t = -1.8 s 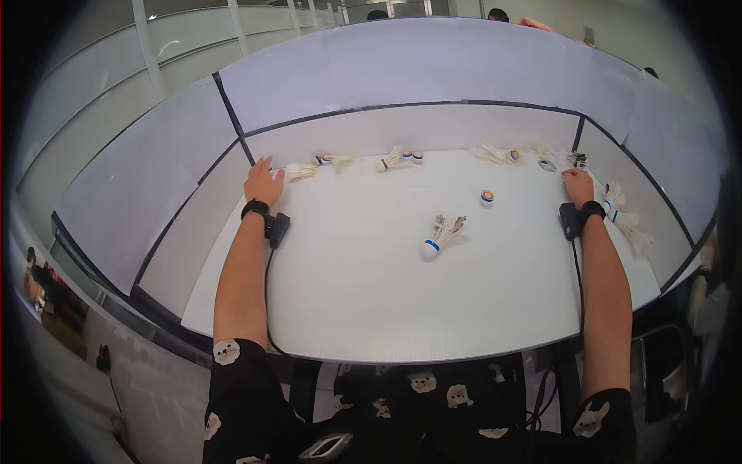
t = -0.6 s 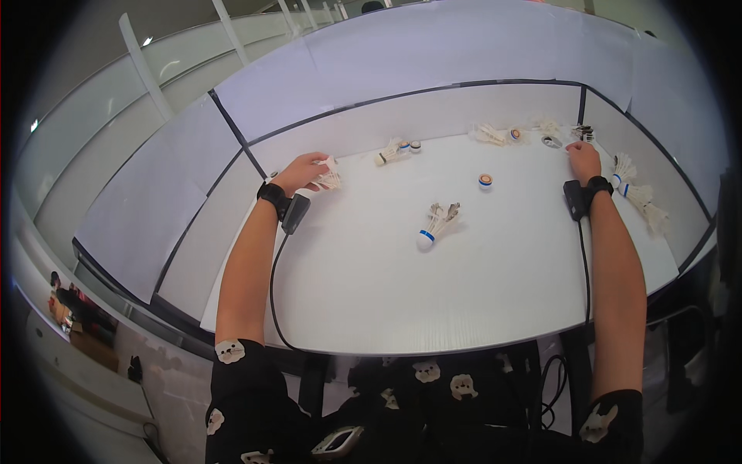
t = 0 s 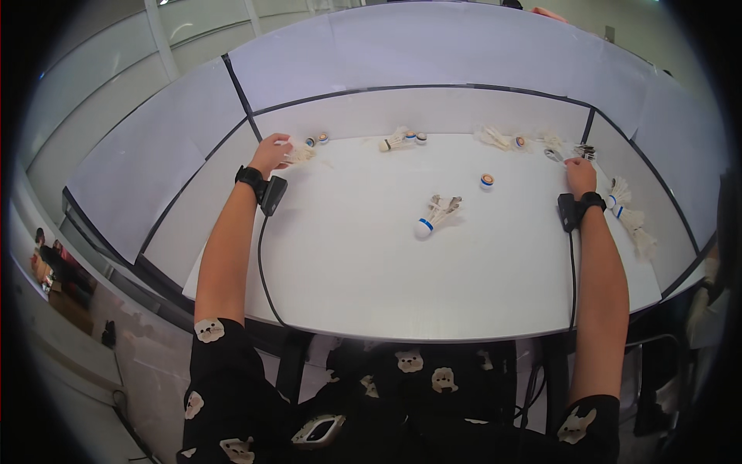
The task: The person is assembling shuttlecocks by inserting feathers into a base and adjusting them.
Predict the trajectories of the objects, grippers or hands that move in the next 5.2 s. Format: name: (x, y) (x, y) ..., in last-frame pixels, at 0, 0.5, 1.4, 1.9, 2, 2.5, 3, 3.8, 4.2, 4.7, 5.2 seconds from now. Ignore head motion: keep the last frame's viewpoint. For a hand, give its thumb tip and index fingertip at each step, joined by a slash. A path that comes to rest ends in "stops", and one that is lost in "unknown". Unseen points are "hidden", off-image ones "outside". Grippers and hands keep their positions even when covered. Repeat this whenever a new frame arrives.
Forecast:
blue-banded shuttlecock with white and gray feathers: (436, 216) (436, 216) (436, 216) (436, 216) (436, 216) (436, 216) (443, 214) (439, 201) (434, 197) stops
single white feather: hidden (330, 164) (350, 143) (426, 145) (438, 144) (459, 144) (465, 153) (471, 157) (465, 171) (466, 172) (461, 181)
left hand: (291, 142)/(290, 137) (321, 163)/(331, 155) (350, 134)/(354, 129) (430, 139)/(424, 134) (437, 143)/(431, 139) (428, 147)/(426, 153) (445, 225)/(424, 212) (435, 218)/(430, 191) (440, 223)/(435, 188) (441, 217)/(441, 186) (444, 219)/(435, 188)
right hand: (569, 158)/(568, 160) (570, 161)/(568, 161) (565, 134)/(562, 132) (460, 145)/(455, 129) (455, 150)/(449, 136) (460, 146)/(462, 147) (459, 165)/(458, 166) (461, 167)/(462, 166) (454, 178)/(460, 169) (457, 175)/(463, 174) (454, 183)/(462, 183)

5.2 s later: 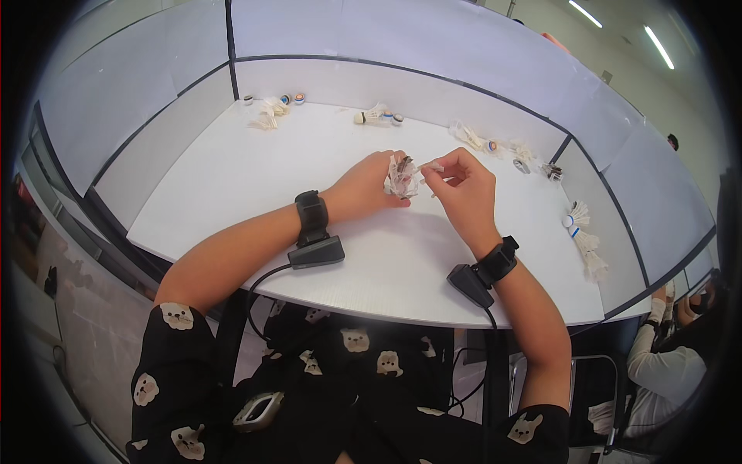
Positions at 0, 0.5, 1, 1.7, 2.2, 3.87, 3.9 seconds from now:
single white feather: (434, 167) (429, 172) (427, 174) (427, 168) (421, 169) (413, 175) (412, 174)
right hand: (427, 167)/(434, 169) (424, 170)/(431, 171) (423, 170)/(429, 173) (427, 164)/(426, 169) (421, 170)/(426, 174) (416, 176)/(422, 179) (416, 176)/(422, 179)

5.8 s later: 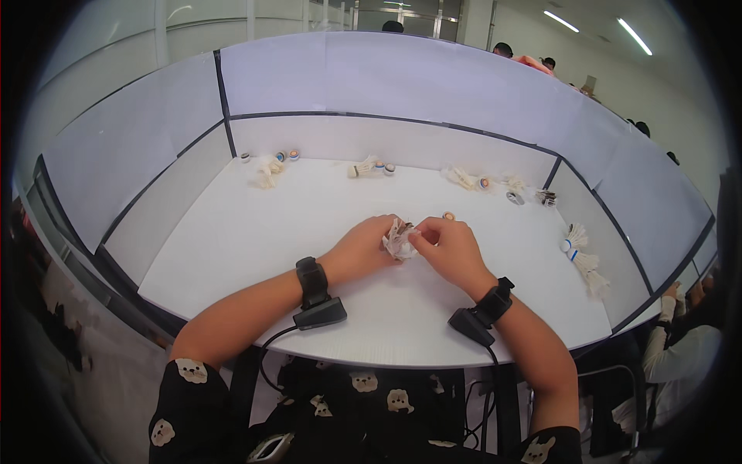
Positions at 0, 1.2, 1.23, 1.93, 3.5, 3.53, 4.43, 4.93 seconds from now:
blue-banded shuttlecock with white and gray feathers: (400, 240) (402, 247) (402, 246) (403, 246) (400, 234) (400, 234) (396, 228) (405, 225)
right hand: (413, 233)/(418, 238) (410, 244)/(415, 242) (410, 244)/(415, 242) (407, 248)/(418, 242) (409, 236)/(417, 238) (410, 234)/(417, 236) (425, 225)/(419, 212) (415, 235)/(413, 216)

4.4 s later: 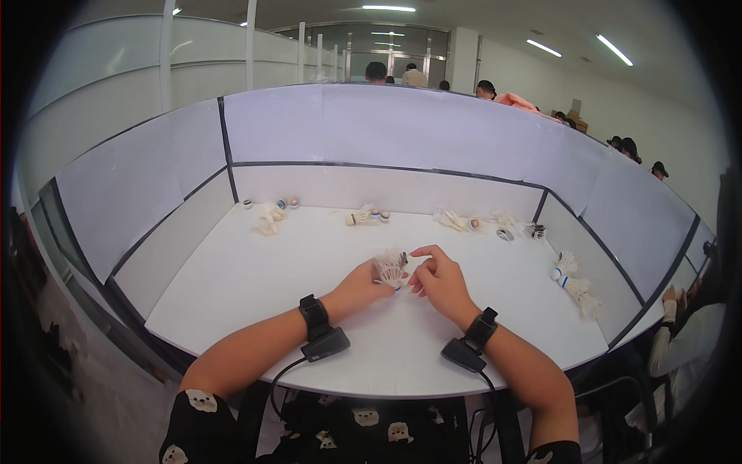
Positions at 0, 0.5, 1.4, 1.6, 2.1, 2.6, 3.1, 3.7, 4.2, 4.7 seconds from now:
blue-banded shuttlecock with white and gray feathers: (392, 271) (400, 268) (403, 266) (406, 264) (411, 266) (403, 261) (404, 260) (394, 263) stops
left hand: (392, 290)/(398, 262) (398, 289)/(399, 267) (398, 291)/(394, 268) (400, 288)/(396, 262) (401, 289)/(399, 268) (395, 273)/(394, 263) (397, 268)/(393, 261) (385, 271)/(387, 256) (399, 272)/(396, 261) (398, 276)/(384, 263)
right hand: (419, 267)/(413, 255) (410, 277)/(408, 259) (395, 278)/(401, 282) (397, 273)/(402, 278) (400, 274)/(404, 276) (402, 269)/(403, 272) (404, 268)/(408, 266) (401, 274)/(404, 270) stops

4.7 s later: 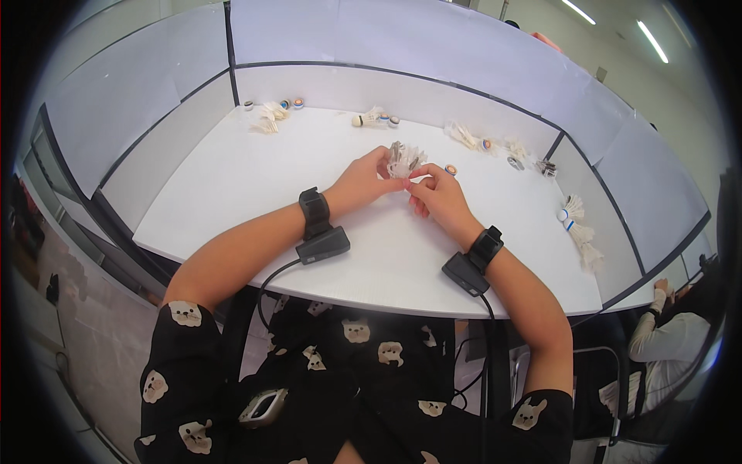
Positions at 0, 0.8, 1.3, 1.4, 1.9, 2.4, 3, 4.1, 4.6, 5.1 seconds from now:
blue-banded shuttlecock with white and gray feathers: (402, 164) (399, 160) (376, 151) (376, 144) (365, 149) (368, 148) (370, 151) (374, 147) (386, 136) (384, 145)
blue-banded cork base: (450, 171) (450, 171) (450, 171) (450, 171) (453, 174) (453, 170) (452, 172) (446, 165) (445, 142) (449, 144)
left hand: (404, 182)/(390, 168) (406, 177)/(389, 163) (385, 161)/(369, 148) (384, 157)/(371, 145) (374, 152)/(361, 150) (374, 154)/(361, 148) (378, 158)/(362, 154) (379, 157)/(365, 157) (394, 143)/(381, 150) (390, 153)/(377, 159)
right hand: (405, 181)/(409, 178) (449, 162)/(447, 154) (480, 160)/(483, 150) (471, 165)/(472, 145) (445, 179)/(443, 164) (443, 172)/(450, 169) (448, 176)/(447, 166) (440, 163)/(451, 170) (442, 150)/(446, 159) (446, 161)/(452, 161)

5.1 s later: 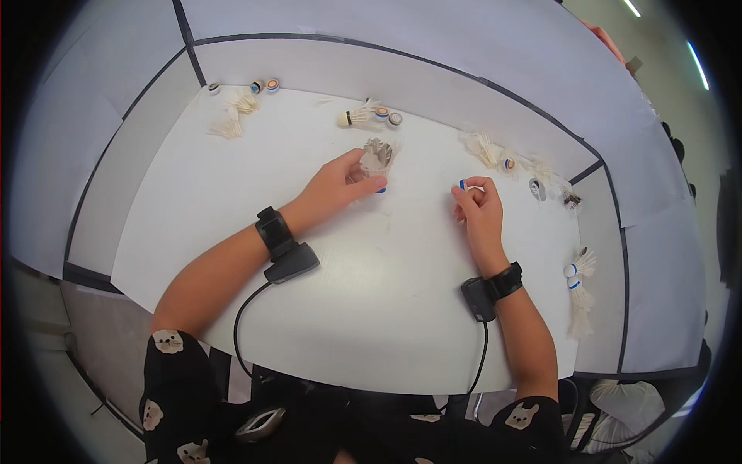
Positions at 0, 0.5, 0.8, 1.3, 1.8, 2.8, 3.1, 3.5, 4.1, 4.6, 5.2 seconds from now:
blue-banded shuttlecock with white and gray feathers: (377, 161) (375, 158) (370, 163) (356, 168) (378, 179) (372, 197) (363, 197) (367, 195) (376, 196) (385, 213) (371, 187)
blue-banded cork base: (461, 186) (466, 187) (458, 193) (444, 196) (456, 207) (453, 208) (456, 215) (458, 214) (457, 214) (455, 211) (466, 223)
left hand: (383, 177)/(368, 176) (383, 178)/(367, 173) (376, 182)/(369, 171) (364, 182)/(358, 170) (380, 200)/(369, 184) (373, 220)/(367, 198) (367, 222)/(364, 200) (371, 216)/(362, 195) (360, 220)/(366, 181) (358, 220)/(389, 188) (360, 213)/(370, 172)
right hand: (455, 185)/(462, 183) (462, 186)/(463, 184) (456, 194)/(453, 188) (438, 197)/(445, 195) (450, 206)/(453, 201) (447, 213)/(448, 192) (444, 212)/(451, 204) (442, 217)/(445, 207) (449, 221)/(458, 200) (448, 223)/(455, 195) (462, 210)/(465, 224)

